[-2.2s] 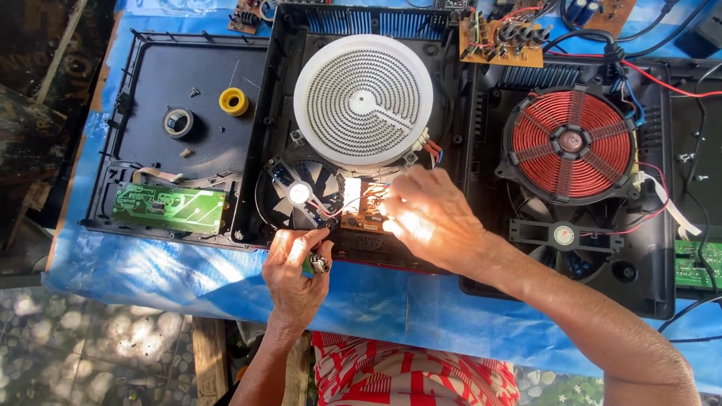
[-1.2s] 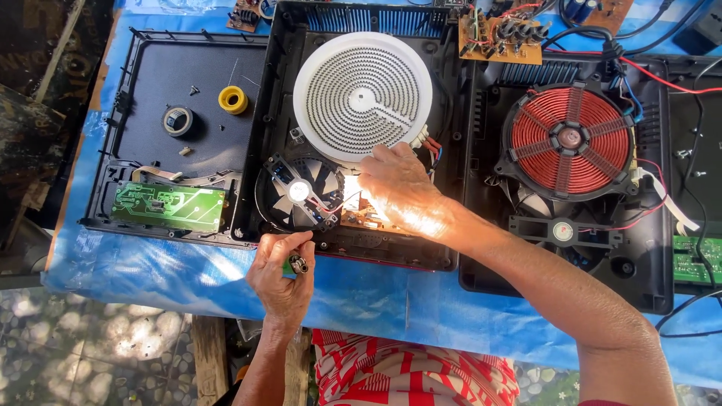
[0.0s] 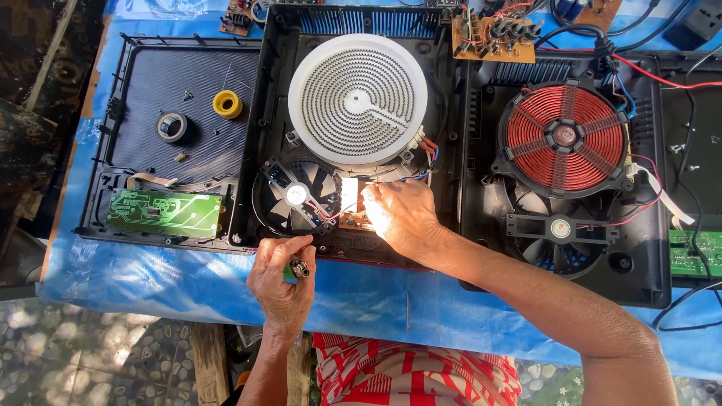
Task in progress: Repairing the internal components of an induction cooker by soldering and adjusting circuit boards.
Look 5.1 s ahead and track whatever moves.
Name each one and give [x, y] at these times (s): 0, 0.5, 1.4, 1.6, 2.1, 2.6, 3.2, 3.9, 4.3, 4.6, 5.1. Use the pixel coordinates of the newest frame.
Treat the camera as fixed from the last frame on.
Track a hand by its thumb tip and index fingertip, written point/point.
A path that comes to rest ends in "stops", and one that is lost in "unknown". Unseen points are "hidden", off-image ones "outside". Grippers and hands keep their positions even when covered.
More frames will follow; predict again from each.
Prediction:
green lighter: [296, 270] [295, 269] [324, 282] [330, 281] [336, 281] [333, 281] [341, 282] [336, 275] [350, 268] [344, 268] [329, 260]
left hand: [309, 243]/[311, 236] [311, 246]/[309, 237] [336, 291]/[338, 270] [341, 291]/[344, 269] [346, 290]/[347, 269] [345, 289]/[347, 269] [351, 292]/[353, 272] [343, 282]/[344, 262] [354, 275]/[353, 254] [355, 269]/[354, 253] [340, 267]/[334, 246]
right hand: [383, 206]/[381, 208] [385, 202]/[382, 208] [388, 184]/[369, 186] [384, 189]/[366, 186] [387, 178]/[366, 189] [406, 199]/[403, 211] [418, 224]/[410, 234] [450, 198]/[448, 211] [592, 229]/[587, 231] outside outside

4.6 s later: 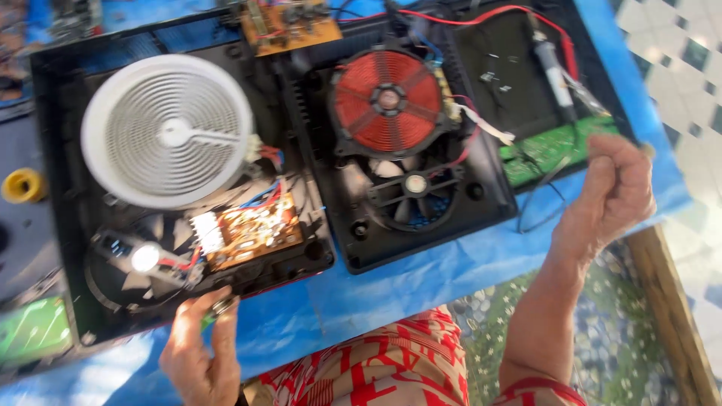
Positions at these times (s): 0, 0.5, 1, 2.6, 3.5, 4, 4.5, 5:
green lighter: [217, 311] [210, 306] [213, 302] [214, 295] [207, 291] [199, 296] [224, 275] [230, 252]
clear-handled tester screwdriver: [587, 98] [587, 98] [587, 98] [612, 63] hidden hidden [505, 122] [311, 232]
left hand: [225, 309]/[227, 290] [226, 307]/[211, 289] [229, 299]/[219, 286] [219, 296]/[212, 282] [210, 296]/[217, 276] [206, 301]/[199, 280] [224, 284]/[225, 262] [241, 256]/[230, 248]
right hand: [608, 156]/[589, 149] [677, 160]/[665, 158] [629, 114]/[622, 107] [630, 50]/[631, 36] unknown

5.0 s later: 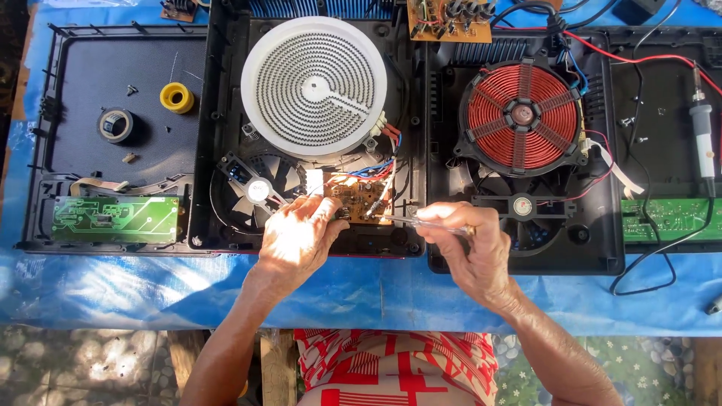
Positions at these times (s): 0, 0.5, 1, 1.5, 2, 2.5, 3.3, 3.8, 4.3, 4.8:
green lighter: [337, 215] [328, 219] [288, 216] [248, 197] [249, 198] [251, 199] [253, 198] [332, 236] [373, 224] [375, 222]
clear-handled tester screwdriver: [423, 222] [416, 219] [435, 213] [410, 221] [408, 221] [402, 213] [427, 219] [427, 211] [424, 210] [421, 214]
left hand: [346, 222]/[338, 212] [340, 226]/[337, 212] [303, 216]/[303, 200] [261, 196]/[255, 177] [260, 196]/[254, 178] [263, 197]/[255, 179] [265, 195]/[258, 178] [350, 214]/[354, 212] [378, 215]/[367, 211] [378, 209]/[373, 205]
right hand: [431, 233]/[447, 222] [424, 222]/[437, 216] [447, 218]/[460, 213] [421, 224]/[438, 212] [407, 223]/[422, 212] [394, 214]/[406, 205] [417, 220]/[433, 216] [419, 212]/[434, 207] [418, 212]/[433, 207] [415, 218]/[430, 212]

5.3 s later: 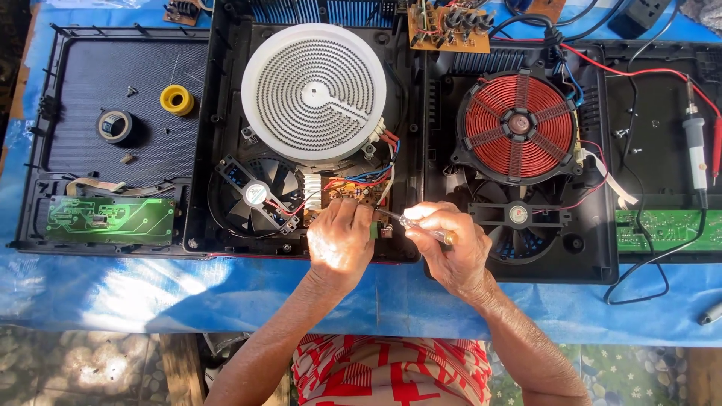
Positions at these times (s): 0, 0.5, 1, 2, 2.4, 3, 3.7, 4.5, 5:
green lighter: [378, 230] [371, 225] [366, 220] [383, 233] [380, 228] [381, 226] [337, 220] [335, 218] [321, 226]
clear-handled tester screwdriver: [412, 223] [416, 224] [419, 221] [421, 221] [420, 219] [423, 219] [442, 218] [455, 215] [704, 269]
left hand: [370, 211]/[366, 221] [361, 219]/[365, 214] [364, 219]/[367, 223] [368, 223]/[366, 223] [369, 234]/[369, 223] [373, 227]/[371, 222] [371, 233]/[356, 205] [333, 222]/[344, 210] [328, 227]/[327, 212]
right hand: [406, 232]/[424, 225] [410, 230]/[428, 224] [413, 226]/[429, 218] [413, 223]/[431, 219] [412, 222]/[431, 216] [415, 219]/[432, 217] [431, 219]/[452, 215] [448, 215]/[464, 211] outside

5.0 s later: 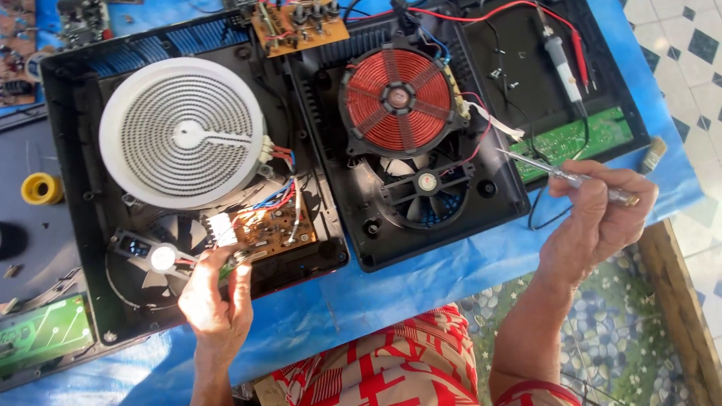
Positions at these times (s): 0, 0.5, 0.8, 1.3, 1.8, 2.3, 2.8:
clear-handled tester screwdriver: [570, 178] [545, 185] [544, 185] [541, 178] [546, 178] [586, 205] [591, 212]
left hand: [240, 262]/[234, 248] [238, 266]/[227, 253] stops
right hand: [595, 183]/[598, 178] [566, 177]/[570, 178] [566, 173]/[571, 175] [551, 163]/[556, 162] [572, 163]/[571, 161] [615, 187]/[612, 186] [618, 197]/[618, 197]

